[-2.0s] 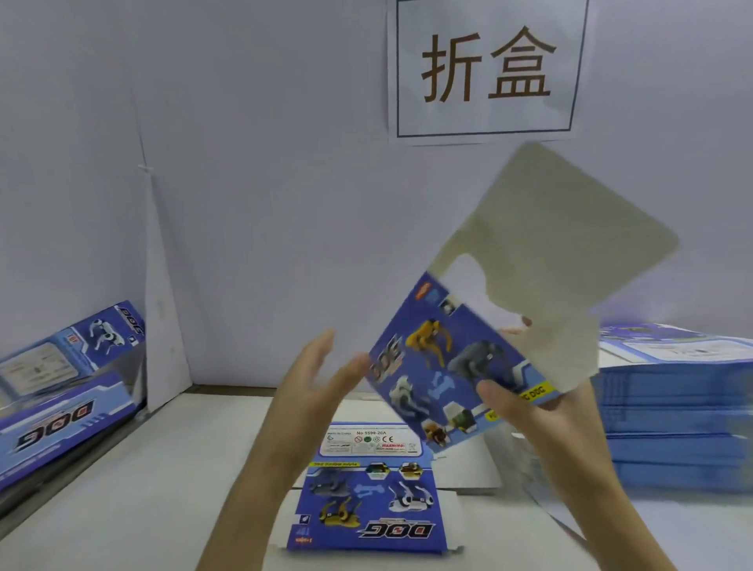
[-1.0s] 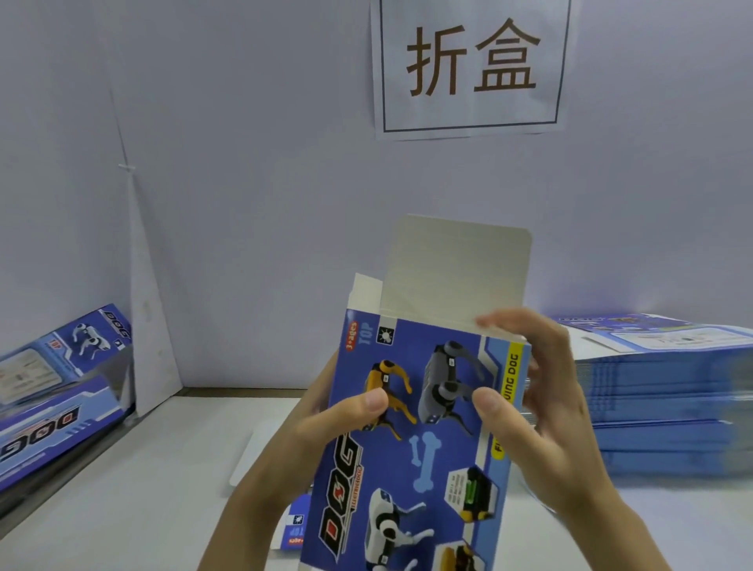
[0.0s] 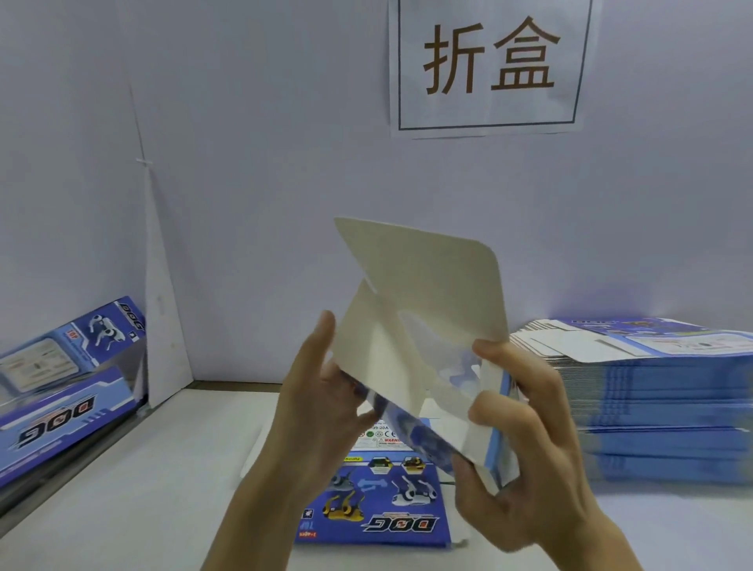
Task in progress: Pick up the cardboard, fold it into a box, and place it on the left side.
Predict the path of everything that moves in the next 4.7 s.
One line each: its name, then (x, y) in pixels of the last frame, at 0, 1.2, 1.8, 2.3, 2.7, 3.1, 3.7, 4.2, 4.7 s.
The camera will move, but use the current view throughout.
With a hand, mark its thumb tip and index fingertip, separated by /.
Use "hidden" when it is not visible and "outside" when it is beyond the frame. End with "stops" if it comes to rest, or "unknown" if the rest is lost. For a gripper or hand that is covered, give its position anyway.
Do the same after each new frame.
blue robot dog toy carton: (424, 383) (428, 380) (422, 361) (422, 378) (419, 374) (416, 370) (404, 382) (397, 384) (379, 391)
left hand: (353, 323)/(396, 334) (392, 334)/(368, 290) (456, 450)/(340, 290) (413, 461)/(376, 304) unknown
right hand: (458, 427)/(468, 401) (442, 396)/(481, 361) (495, 361)/(522, 339) (505, 363)/(489, 364) unknown

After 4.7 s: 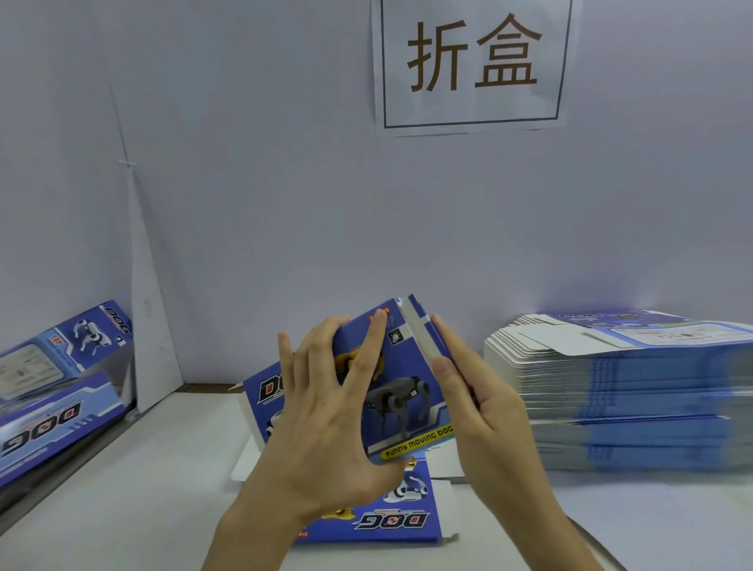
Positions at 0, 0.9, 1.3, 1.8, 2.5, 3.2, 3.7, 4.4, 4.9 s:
blue robot dog toy carton: (365, 389) (381, 400) (376, 402) (395, 371) (407, 397) (396, 386) (384, 395) (379, 379) (421, 319)
left hand: (418, 466)/(382, 309) (431, 483)/(398, 313) (416, 489)/(410, 325) (439, 459)/(348, 294) (477, 459)/(409, 302) (482, 484)/(392, 297) (472, 473)/(403, 298) (461, 451)/(369, 287) (447, 401)/(319, 293)
right hand: (438, 361)/(427, 315) (421, 388)/(414, 323) (396, 421)/(383, 375) (456, 382)/(449, 308) (435, 400)/(440, 339) (452, 353)/(439, 303) (421, 374)/(433, 287) (438, 386)/(411, 338) (448, 362)/(519, 293)

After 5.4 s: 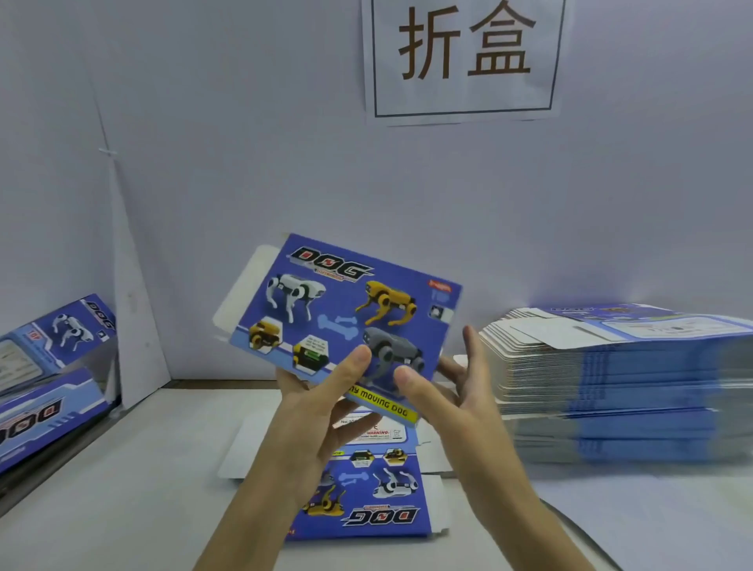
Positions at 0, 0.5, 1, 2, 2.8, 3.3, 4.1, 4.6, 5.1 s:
blue robot dog toy carton: (347, 324) (388, 435) (379, 438) (369, 440) (397, 390) (388, 387) (369, 396) (374, 386) (385, 359)
left hand: (370, 374)/(338, 333) (348, 402)/(346, 396) (315, 354)/(327, 378) (398, 421)/(333, 338) (411, 411)/(346, 326) (411, 470)/(357, 320) (405, 470)/(377, 331) (388, 382)/(291, 315) (362, 377)/(373, 405)
right hand: (387, 372)/(456, 310) (450, 355)/(434, 382) (451, 376)/(437, 394) (421, 383)/(418, 376) (490, 337)/(463, 341) (524, 333)/(530, 298) (502, 357)/(485, 324) (379, 474)/(393, 363) (413, 389)/(419, 362)

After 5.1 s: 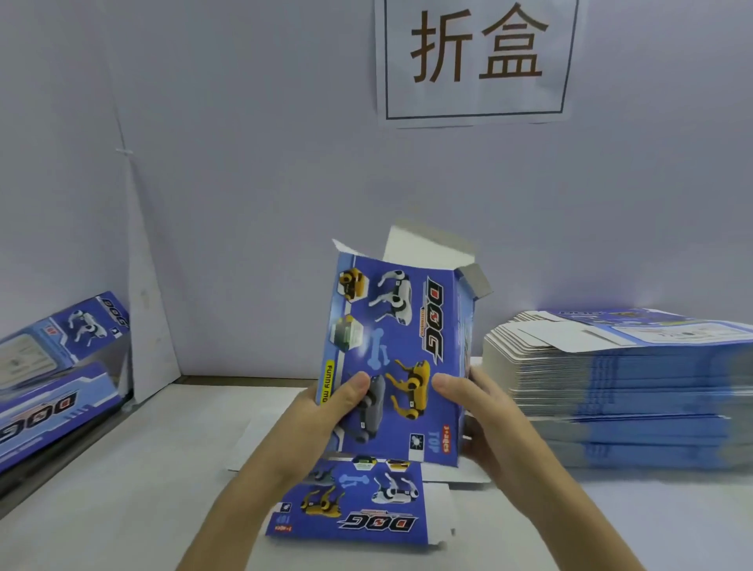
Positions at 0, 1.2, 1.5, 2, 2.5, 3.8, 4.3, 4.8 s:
blue robot dog toy carton: (359, 485) (355, 465) (357, 385) (429, 377) (440, 385) (378, 369) (423, 365) (425, 365)
left hand: (372, 376)/(382, 404) (370, 528)/(371, 471) (341, 374)/(349, 366) (356, 385)/(338, 310) (382, 434)/(351, 330) (361, 356)/(374, 341) (429, 443)/(348, 332) (395, 460)/(347, 329)
right hand: (423, 389)/(427, 362) (401, 438)/(392, 434) (463, 373)/(474, 340) (488, 352)/(481, 330) (510, 342)/(502, 326) (413, 399)/(406, 335) (496, 352)/(493, 340) (470, 354)/(503, 303)

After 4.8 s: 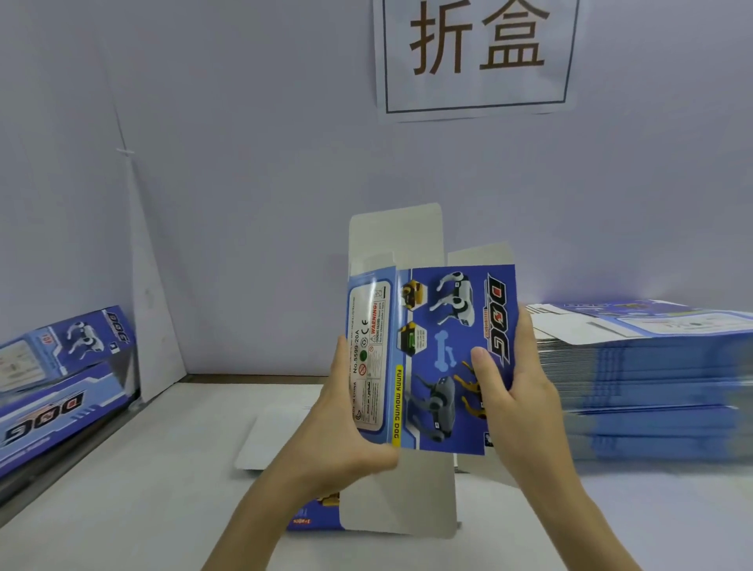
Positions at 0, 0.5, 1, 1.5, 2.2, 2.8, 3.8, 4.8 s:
blue robot dog toy carton: (429, 359) (415, 385) (414, 392) (414, 388) (403, 382) (397, 376) (415, 400) (392, 412)
left hand: (401, 454)/(351, 325) (391, 379)/(412, 377) (366, 384)/(367, 377) (363, 372)/(359, 362) (388, 363)/(303, 305) (345, 428)/(363, 295) (380, 384)/(366, 345) (356, 413)/(359, 347)
right hand: (475, 347)/(507, 295) (463, 351)/(468, 304) (475, 358)/(466, 352) (480, 352)/(466, 346) (427, 400)/(432, 351) (439, 427)/(431, 331) (407, 426)/(426, 353) (462, 392)/(509, 269)

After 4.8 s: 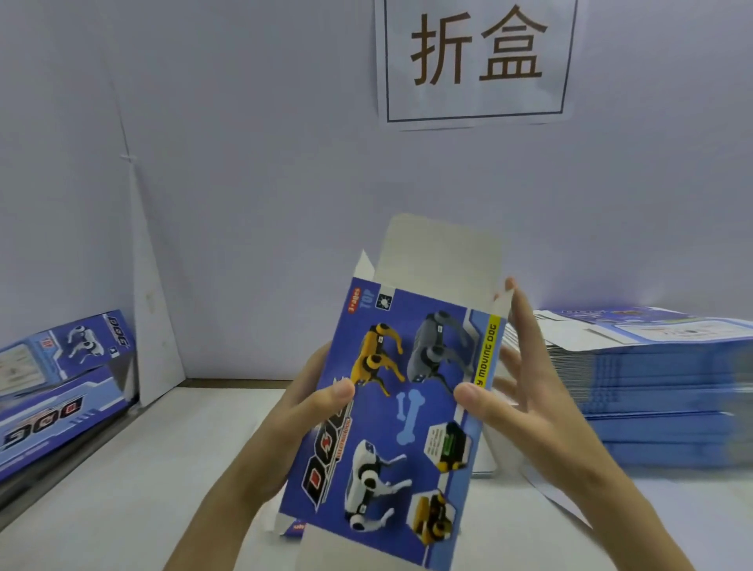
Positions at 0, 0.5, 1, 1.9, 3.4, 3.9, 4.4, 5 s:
blue robot dog toy carton: (394, 418) (393, 420) (393, 422) (399, 456) (385, 342) (390, 356) (394, 369) (384, 375)

